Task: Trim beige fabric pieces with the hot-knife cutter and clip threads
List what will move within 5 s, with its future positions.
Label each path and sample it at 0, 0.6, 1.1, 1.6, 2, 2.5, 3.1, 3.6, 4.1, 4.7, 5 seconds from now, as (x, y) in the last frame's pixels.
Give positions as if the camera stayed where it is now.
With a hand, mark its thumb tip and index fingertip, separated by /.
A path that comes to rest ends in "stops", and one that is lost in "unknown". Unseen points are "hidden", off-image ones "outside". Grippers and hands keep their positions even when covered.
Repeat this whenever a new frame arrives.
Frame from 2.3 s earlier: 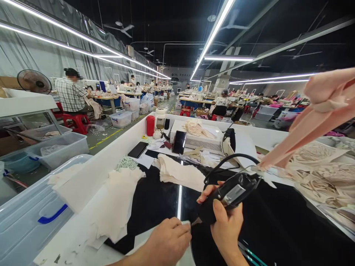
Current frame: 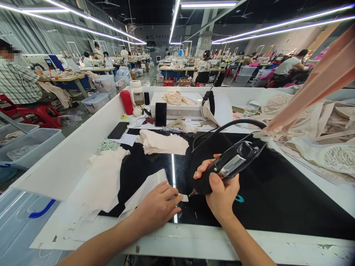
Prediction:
black hot-knife cutter: (227, 166) (226, 166) (227, 169) (232, 170) (232, 170) (223, 163) (217, 161) (225, 165) (219, 168) (229, 170) (228, 166)
left hand: (181, 209)/(184, 199) (180, 209)/(184, 198) (178, 205)/(182, 199) (173, 197)/(179, 195) (173, 196)/(178, 196) (173, 196)/(179, 196) (173, 196)/(179, 197) (173, 196)/(179, 196) (174, 196)/(179, 196) (173, 196)/(178, 196) (174, 195)/(178, 192)
right hand: (208, 171)/(215, 158) (208, 170)/(213, 159) (207, 172)/(214, 161) (211, 174)/(217, 162) (213, 176)/(218, 163) (206, 166)/(213, 156) (198, 167)/(205, 156) (205, 168)/(213, 158) (199, 174)/(206, 162) (208, 174)/(215, 162) (207, 171)/(216, 160)

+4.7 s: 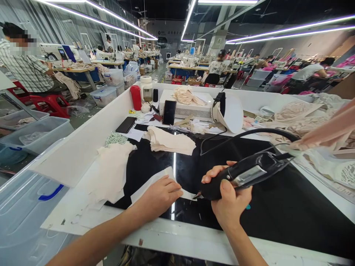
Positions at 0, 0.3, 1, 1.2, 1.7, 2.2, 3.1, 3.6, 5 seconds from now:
black hot-knife cutter: (244, 175) (242, 171) (241, 154) (233, 155) (224, 151) (223, 154) (218, 160) (226, 164) (238, 172)
beige fabric piece: (159, 185) (160, 184) (167, 200) (163, 199) (161, 197) (161, 198) (161, 201) (166, 199) (167, 199)
left hand: (177, 195)/(183, 195) (179, 193)/(183, 191) (176, 188)/(179, 186) (180, 191)/(190, 179) (177, 192)/(186, 182) (178, 193)/(183, 184) (179, 190)/(182, 180) (161, 195)/(169, 197) (167, 185)/(173, 182)
right hand: (221, 177)/(228, 165) (218, 174)/(228, 164) (221, 157)/(226, 157) (216, 157)/(221, 157) (207, 155)/(214, 150) (206, 158)/(211, 155) (200, 165)/(206, 160) (207, 168)/(213, 159) (216, 175)/(221, 162)

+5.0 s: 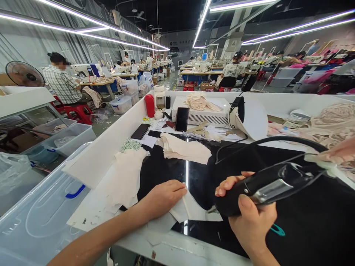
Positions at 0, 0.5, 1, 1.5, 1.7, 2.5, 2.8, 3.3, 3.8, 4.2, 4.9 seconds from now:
black hot-knife cutter: (266, 189) (224, 161) (222, 162) (229, 166) (228, 166) (237, 172) (232, 172) (239, 178) (268, 187) (283, 205) (282, 198)
beige fabric piece: (180, 210) (180, 210) (179, 210) (180, 210) (180, 211) (180, 213) (179, 214) (179, 214) (183, 212) (177, 202) (176, 203)
left hand: (180, 194)/(187, 192) (180, 195)/(188, 193) (180, 195)/(187, 193) (180, 196)/(187, 194) (180, 196)/(187, 195) (186, 204)/(189, 204) (185, 205)/(190, 205) (185, 207)/(189, 206) (188, 208)/(194, 205) (197, 218)/(200, 216) (197, 223)/(202, 217)
right hand: (237, 190)/(243, 175) (209, 161)/(218, 153) (206, 161)/(214, 156) (211, 166)/(220, 157) (209, 166)/(219, 158) (217, 172)/(225, 163) (214, 173)/(221, 166) (217, 178)/(227, 167) (239, 188)/(248, 175) (248, 201)/(259, 188) (250, 198)/(259, 184)

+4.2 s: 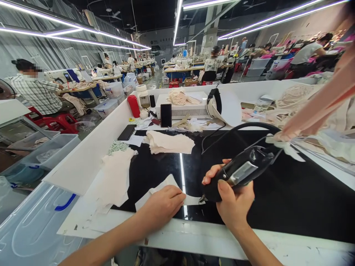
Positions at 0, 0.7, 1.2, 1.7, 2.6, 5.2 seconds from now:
black hot-knife cutter: (240, 174) (236, 166) (218, 164) (211, 160) (210, 159) (284, 148)
beige fabric piece: (165, 193) (165, 194) (164, 194) (164, 194) (163, 193) (171, 210)
teal thread snips: (242, 194) (242, 194) (242, 194) (242, 194) (242, 194) (203, 201)
left hand: (184, 203)/(187, 201) (185, 207)/(189, 201) (183, 209)/(189, 200) (183, 209)/(189, 199) (184, 208)/(189, 198) (185, 191)/(180, 191)
right hand: (215, 177)/(224, 164) (216, 173)/(224, 161) (204, 168)/(212, 158) (198, 165)/(206, 155) (198, 165)/(205, 155) (206, 201)/(193, 195)

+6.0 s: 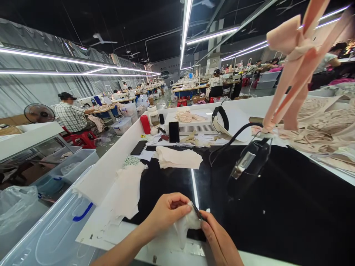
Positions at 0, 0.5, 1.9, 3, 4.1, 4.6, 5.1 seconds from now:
beige fabric piece: (179, 228) (176, 229) (174, 236) (170, 242) (181, 221) (186, 200) (170, 198)
teal thread snips: (198, 214) (196, 214) (200, 223) (192, 229) hidden hidden hidden
left hand: (195, 209)/(192, 210) (191, 208)/(189, 211) (191, 222)/(191, 224) (182, 230)/(184, 232) (190, 211)/(190, 211) (179, 216)/(182, 217) (167, 182)/(174, 188)
right hand: (203, 220)/(194, 214) (200, 220)/(191, 214) (206, 229)/(196, 221) (196, 232)/(189, 233) unknown

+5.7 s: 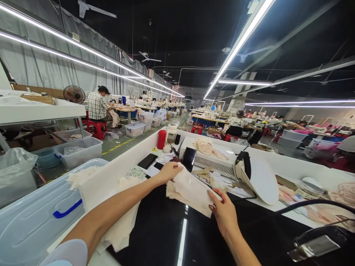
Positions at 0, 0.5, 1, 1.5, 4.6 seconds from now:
beige fabric piece: (192, 189) (188, 191) (190, 192) (191, 192) (185, 199)
beige fabric piece: (123, 222) (123, 222) (123, 222) (123, 222) outside
left hand: (184, 168)/(182, 171) (177, 179)/(175, 177) (185, 184)/(188, 178) (183, 190)/(185, 180) (169, 261)/outside
right hand: (209, 189)/(211, 188) (205, 192)/(205, 188) (188, 200)/(187, 189) (190, 204)/(189, 191) unknown

